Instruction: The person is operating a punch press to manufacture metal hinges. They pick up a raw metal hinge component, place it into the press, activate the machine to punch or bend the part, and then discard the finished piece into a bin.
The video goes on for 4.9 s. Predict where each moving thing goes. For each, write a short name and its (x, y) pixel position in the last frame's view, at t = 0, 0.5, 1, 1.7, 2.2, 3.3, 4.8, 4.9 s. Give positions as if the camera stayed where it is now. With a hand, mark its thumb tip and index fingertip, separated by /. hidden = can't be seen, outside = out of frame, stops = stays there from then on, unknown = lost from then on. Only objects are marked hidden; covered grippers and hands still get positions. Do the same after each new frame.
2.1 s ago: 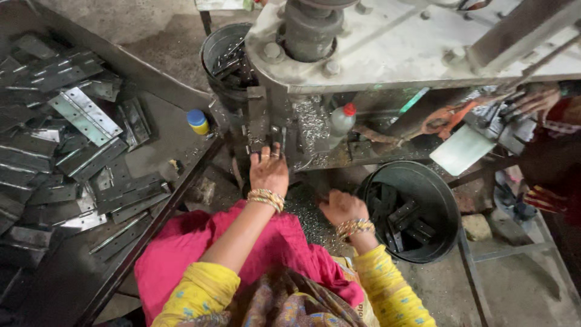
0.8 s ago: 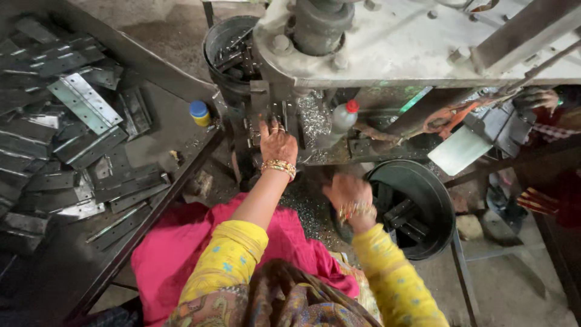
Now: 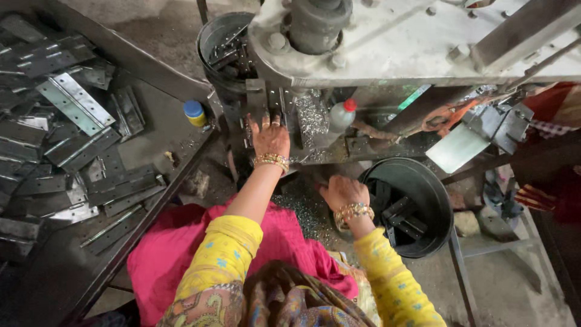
dark steel hinge: (280, 111) (276, 99) (277, 105) (273, 82) hidden hidden hidden hidden
dark steel hinge: (128, 111) (128, 111) (128, 111) (128, 111) (130, 110) (143, 144) (283, 129) (282, 120)
left hand: (282, 131)/(281, 131) (278, 119)/(274, 119) (276, 126)/(275, 120) (276, 131)/(274, 127) (153, 133)/(148, 133) (131, 150)/(119, 153) (283, 142)/(280, 131) (283, 141)/(279, 132)
right hand: (323, 193)/(338, 192) (327, 184)/(335, 189) (318, 185)/(333, 185) (328, 180)/(341, 174) (321, 170)/(338, 170) (317, 175)/(329, 173) (319, 196)/(333, 195) (318, 186)/(333, 187)

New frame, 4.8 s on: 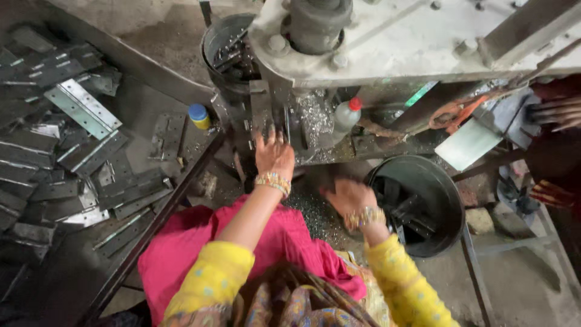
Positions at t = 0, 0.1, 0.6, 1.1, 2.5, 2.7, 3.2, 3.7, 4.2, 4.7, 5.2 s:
dark steel hinge: (284, 129) (283, 121) (280, 111) (276, 102) (301, 157) (304, 141) (291, 139) (283, 132) (281, 129) (280, 135) (280, 122)
bent metal press lever: (318, 181) (314, 175) (316, 182) (319, 188) (333, 194) (332, 196) (324, 178) (320, 181) (318, 172) (314, 185) (316, 182)
left hand: (286, 141)/(282, 129) (286, 140)/(282, 131) (284, 131)/(281, 127) (276, 118)/(274, 113) (288, 185)/(287, 165) (298, 149)/(301, 139) (292, 160)/(286, 147) (287, 149)/(286, 140) (287, 151)/(284, 142) (284, 149)/(281, 140) (284, 142)/(282, 138)
right hand: (325, 194)/(339, 192) (324, 184)/(339, 184) (326, 190)/(339, 188) (324, 196)/(339, 194) (350, 166)/(355, 163) (352, 164)/(352, 168) (337, 157)/(346, 164) (325, 184)/(341, 199) (324, 178)/(342, 196) (321, 187)/(337, 201) (326, 198)/(328, 190)

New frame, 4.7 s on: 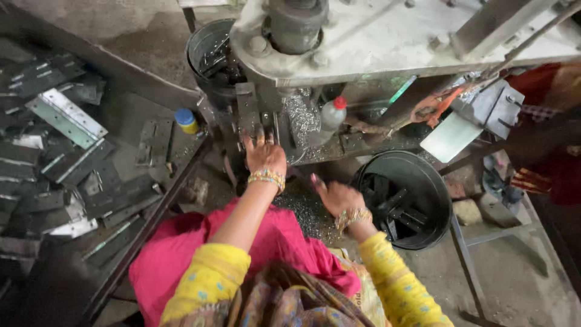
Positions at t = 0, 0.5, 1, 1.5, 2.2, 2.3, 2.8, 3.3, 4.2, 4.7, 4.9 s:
dark steel hinge: (273, 127) (273, 114) (277, 105) (268, 98) (261, 101) hidden hidden hidden hidden hidden hidden
dark steel hinge: (154, 142) (154, 142) (154, 142) (154, 142) (154, 142) (154, 142) (150, 142) (189, 152) (270, 129) stops
bent metal press lever: (308, 178) (309, 175) (305, 166) (303, 166) (303, 169) (305, 169) (304, 166) (307, 165) (314, 188) (311, 191) (303, 180)
left hand: (277, 143)/(274, 135) (277, 136)/(275, 133) (270, 119)/(266, 120) (270, 124)/(269, 118) (269, 127)/(265, 114) (258, 138)/(250, 127) (159, 149)/(146, 147) (186, 159)/(176, 141) (277, 149)/(274, 137) (272, 147)/(267, 133) (274, 145)/(266, 136)
right hand: (315, 179)/(330, 194) (319, 191)/(321, 184) (317, 179)/(334, 192) (310, 168)/(329, 185) (314, 173)/(328, 171) (318, 170)/(329, 167) (321, 159)/(331, 161) (318, 161)/(330, 164) (318, 200)/(329, 197) (316, 198)/(329, 194) (311, 187)/(329, 188)

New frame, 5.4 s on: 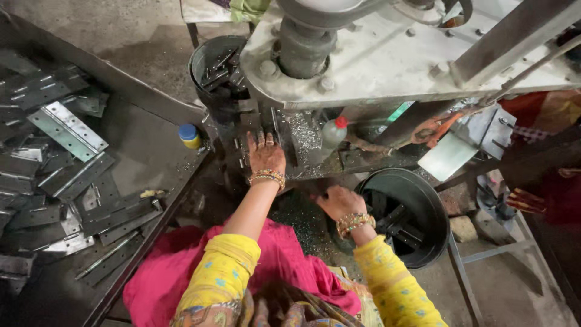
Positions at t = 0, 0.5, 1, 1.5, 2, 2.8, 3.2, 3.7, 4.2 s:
dark steel hinge: (272, 130) (271, 122) (285, 142) (305, 145) (276, 153) (278, 150) (278, 149) (278, 143) (279, 143)
bent metal press lever: (309, 193) (314, 199) (319, 204) (329, 201) (319, 199) (311, 190) stops
left hand: (276, 149)/(273, 144) (272, 139)/(269, 135) (276, 166)/(275, 153) (303, 154)/(299, 154) (278, 169)/(275, 165) (278, 165)/(276, 157) (280, 166)/(275, 157) (278, 163)/(273, 155) (281, 161)/(279, 157)
right hand: (318, 202)/(334, 205) (321, 207)/(334, 208) (330, 186)/(340, 185) (347, 173)/(354, 171) (334, 175)/(340, 178) (323, 195)/(334, 201) (318, 197)/(335, 211) (318, 193)/(333, 209) (320, 200)/(335, 211)

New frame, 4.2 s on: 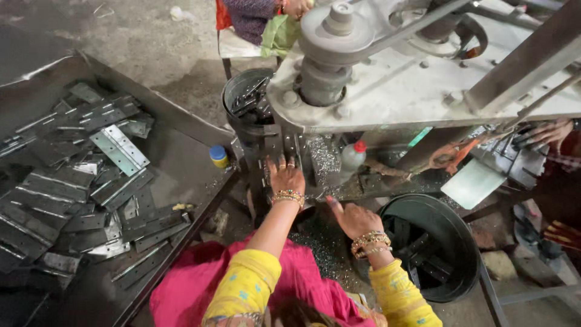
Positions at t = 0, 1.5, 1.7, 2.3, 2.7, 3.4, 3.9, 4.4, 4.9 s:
dark steel hinge: (295, 153) (293, 128) hidden hidden hidden hidden hidden hidden hidden
dark steel hinge: hidden hidden hidden hidden hidden (166, 190) (229, 160) (295, 194) (305, 165)
bent metal press lever: (323, 203) (322, 199) (325, 203) (337, 202) (334, 203) (333, 205) (332, 205) (328, 200) (329, 201)
shiny silver hinge: (120, 150) (120, 150) (120, 150) (120, 150) (132, 146) (146, 127) stops
folded grey hinge: (126, 189) (126, 189) (126, 189) (130, 184) (128, 186) (140, 185) stops
left hand: (298, 172)/(295, 168) (293, 154)/(290, 144) (280, 178)/(275, 162) (164, 190)/(129, 180) (174, 188)/(172, 188) (158, 200)/(151, 200) (229, 177)/(225, 168) (299, 204)/(301, 192) (314, 198)/(317, 179)
right hand: (335, 212)/(350, 225) (335, 202)/(351, 205) (334, 199)/(349, 201) (348, 193)/(363, 198) (348, 197)/(362, 198) (349, 201)/(363, 204) (345, 201)/(355, 202) (340, 197)/(351, 201) (336, 209)/(349, 205)

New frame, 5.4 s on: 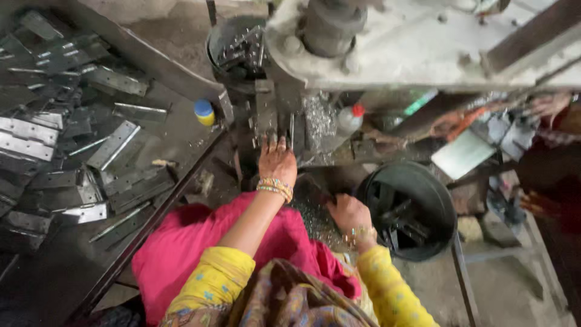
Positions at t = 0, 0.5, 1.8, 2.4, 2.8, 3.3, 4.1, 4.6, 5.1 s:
dark steel hinge: (289, 133) (288, 130) (284, 110) (283, 99) (296, 163) (294, 132) (289, 133) (289, 123) (288, 113)
bent metal press lever: (320, 190) (317, 190) (313, 189) (315, 189) (328, 199) (333, 192) (326, 179) (319, 176) (319, 177)
left hand: (291, 155)/(287, 150) (288, 151)/(285, 145) (287, 128)/(283, 119) (283, 115)/(282, 108) (296, 198)/(288, 175) (296, 148)/(292, 145) (297, 156)/(289, 142) (288, 145)/(284, 141) (289, 135)/(286, 132)
right hand: (328, 203)/(338, 203) (327, 197)/(336, 208) (324, 199)/(332, 201) (322, 200)/(329, 211) (351, 175)/(355, 173) (360, 164)/(355, 172) (342, 157)/(347, 170) (332, 189)/(332, 178) (328, 186)/(343, 199)

